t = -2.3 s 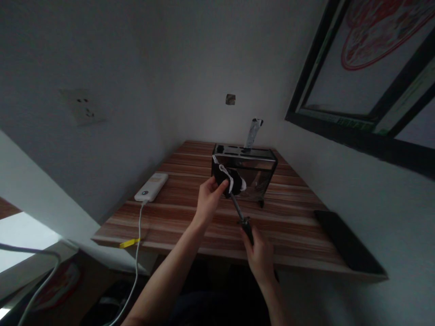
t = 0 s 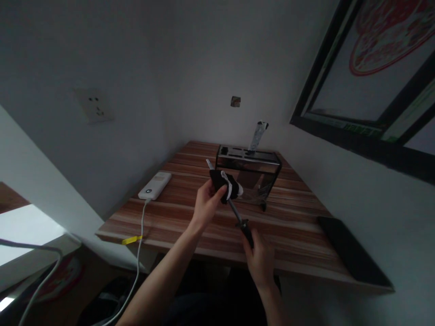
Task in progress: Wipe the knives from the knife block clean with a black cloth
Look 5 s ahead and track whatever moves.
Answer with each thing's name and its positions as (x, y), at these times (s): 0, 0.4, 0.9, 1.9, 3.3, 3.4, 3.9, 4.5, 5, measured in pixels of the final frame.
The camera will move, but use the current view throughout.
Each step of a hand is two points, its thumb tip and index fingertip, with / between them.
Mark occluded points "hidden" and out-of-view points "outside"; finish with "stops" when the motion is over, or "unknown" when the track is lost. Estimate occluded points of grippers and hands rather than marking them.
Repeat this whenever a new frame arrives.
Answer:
black cloth with white trim: (226, 185) (218, 166) (216, 163) (243, 208) (238, 205) (235, 199) (219, 172) (213, 161) (233, 187)
left hand: (227, 186)/(226, 183) (219, 165)/(219, 167) (216, 163)/(216, 164) (244, 211)/(244, 207) (241, 206)/(238, 201) (238, 201)/(236, 196) (221, 172)/(220, 170) (214, 162)/(214, 161) (236, 190)/(234, 186)

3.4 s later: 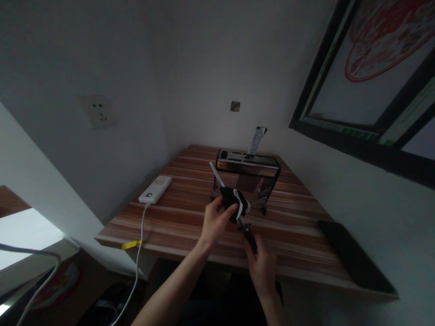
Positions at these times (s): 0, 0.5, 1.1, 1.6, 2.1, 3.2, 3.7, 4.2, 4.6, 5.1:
black cloth with white trim: (235, 203) (219, 176) (213, 165) (232, 191) (245, 216) (238, 212) (219, 189) (204, 172) (206, 170) (230, 196)
left hand: (238, 205)/(236, 200) (221, 176)/(219, 174) (213, 166)/(214, 165) (236, 194)/(234, 190) (247, 219)/(246, 214) (240, 214)/(239, 207) (222, 191)/(220, 188) (204, 172)/(204, 169) (206, 171)/(207, 169) (233, 200)/(231, 196)

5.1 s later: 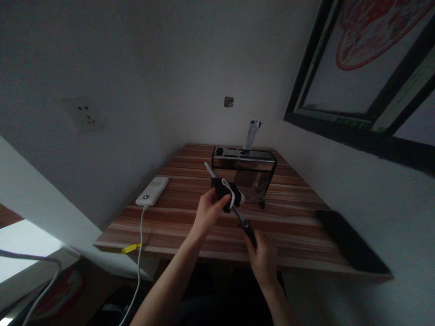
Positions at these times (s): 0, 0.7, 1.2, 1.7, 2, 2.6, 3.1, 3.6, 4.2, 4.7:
black cloth with white trim: (228, 193) (241, 214) (240, 213) (232, 203) (223, 192) (207, 169) (210, 163) (236, 185) (249, 212) (246, 214)
honing steel rod with black handle: (233, 207) (233, 208) (232, 208) (230, 208) (230, 207) (230, 207) (233, 207) (241, 205) (242, 203) (237, 207)
left hand: (230, 196)/(229, 192) (245, 219)/(242, 210) (244, 217)/(241, 210) (234, 205)/(232, 202) (224, 193)/(224, 190) (205, 169)/(208, 170) (209, 163)/(211, 164) (237, 188)/(236, 186) (251, 215)/(250, 209) (248, 217)/(246, 212)

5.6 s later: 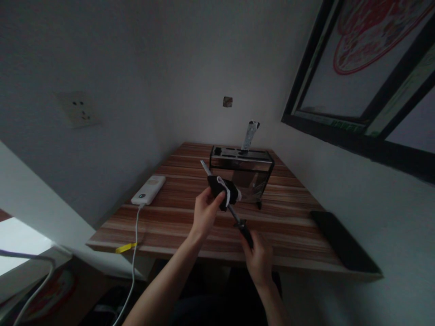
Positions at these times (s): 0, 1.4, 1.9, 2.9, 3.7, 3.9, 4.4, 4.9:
black cloth with white trim: (224, 191) (211, 167) (228, 187) (242, 213) (214, 191) (203, 181) (187, 170) (175, 168)
honing steel rod with black handle: (230, 207) (231, 206) (235, 206) (235, 207) (224, 210) (223, 210) (219, 210) (218, 210)
left hand: (225, 192)/(224, 192) (213, 170)/(213, 169) (232, 191)/(230, 188) (245, 220)/(244, 212) (214, 192)/(215, 191) (202, 183)/(204, 181) (184, 169)/(187, 168) (177, 171)/(174, 166)

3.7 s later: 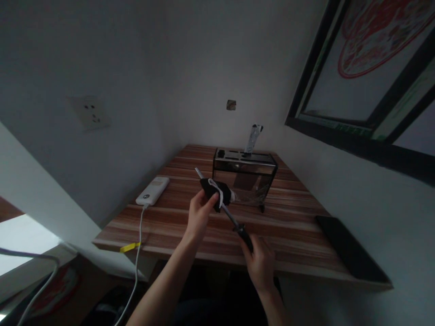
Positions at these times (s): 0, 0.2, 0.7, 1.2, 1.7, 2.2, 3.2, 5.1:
black cloth with white trim: (217, 193) (206, 183) (191, 172) (180, 169) (213, 202) (223, 211) (228, 224) (234, 225)
honing steel rod with black handle: (226, 212) (226, 213) (222, 212) (221, 212) (235, 207) (232, 208) (226, 213) hidden
left hand: (217, 194)/(218, 193) (206, 185)/(207, 183) (188, 171)/(191, 170) (181, 173)/(179, 168) (218, 215)/(214, 204) (222, 227)/(218, 217) (226, 235)/(227, 217) (237, 230)/(235, 222)
right hand: (242, 240)/(244, 240) (241, 240)/(244, 242) (242, 241)/(243, 243) (241, 243)/(244, 243) (241, 246)/(241, 241) (237, 243)/(234, 253) (238, 244)/(232, 257) unknown

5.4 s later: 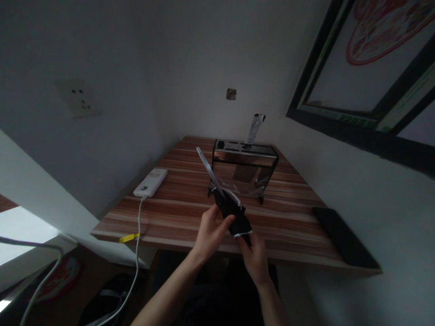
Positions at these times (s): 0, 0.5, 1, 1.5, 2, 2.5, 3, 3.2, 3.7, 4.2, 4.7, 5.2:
black cloth with white trim: (232, 212) (219, 192) (198, 170) (195, 160) (212, 175) (229, 194) (238, 207) (238, 207) (233, 207) (221, 192) (202, 168) (196, 156)
left hand: (234, 215)/(232, 209) (222, 193)/(220, 191) (199, 170)/(200, 168) (196, 159)/(198, 158) (213, 174)/(212, 172) (233, 196)/(230, 193) (241, 211)/(239, 205) (241, 211)/(239, 205) (235, 209)/(233, 204) (223, 194)/(221, 191) (204, 168)/(204, 165) (197, 155)/(198, 153)
right hand: (236, 233)/(233, 227) (238, 231)/(235, 229) (237, 230)/(234, 226) (238, 230)/(234, 226) (238, 229)/(234, 224) (240, 227)/(237, 223) (242, 226)/(238, 221) (241, 226)/(238, 219) (237, 226)/(234, 220) (236, 228)/(234, 225) stops

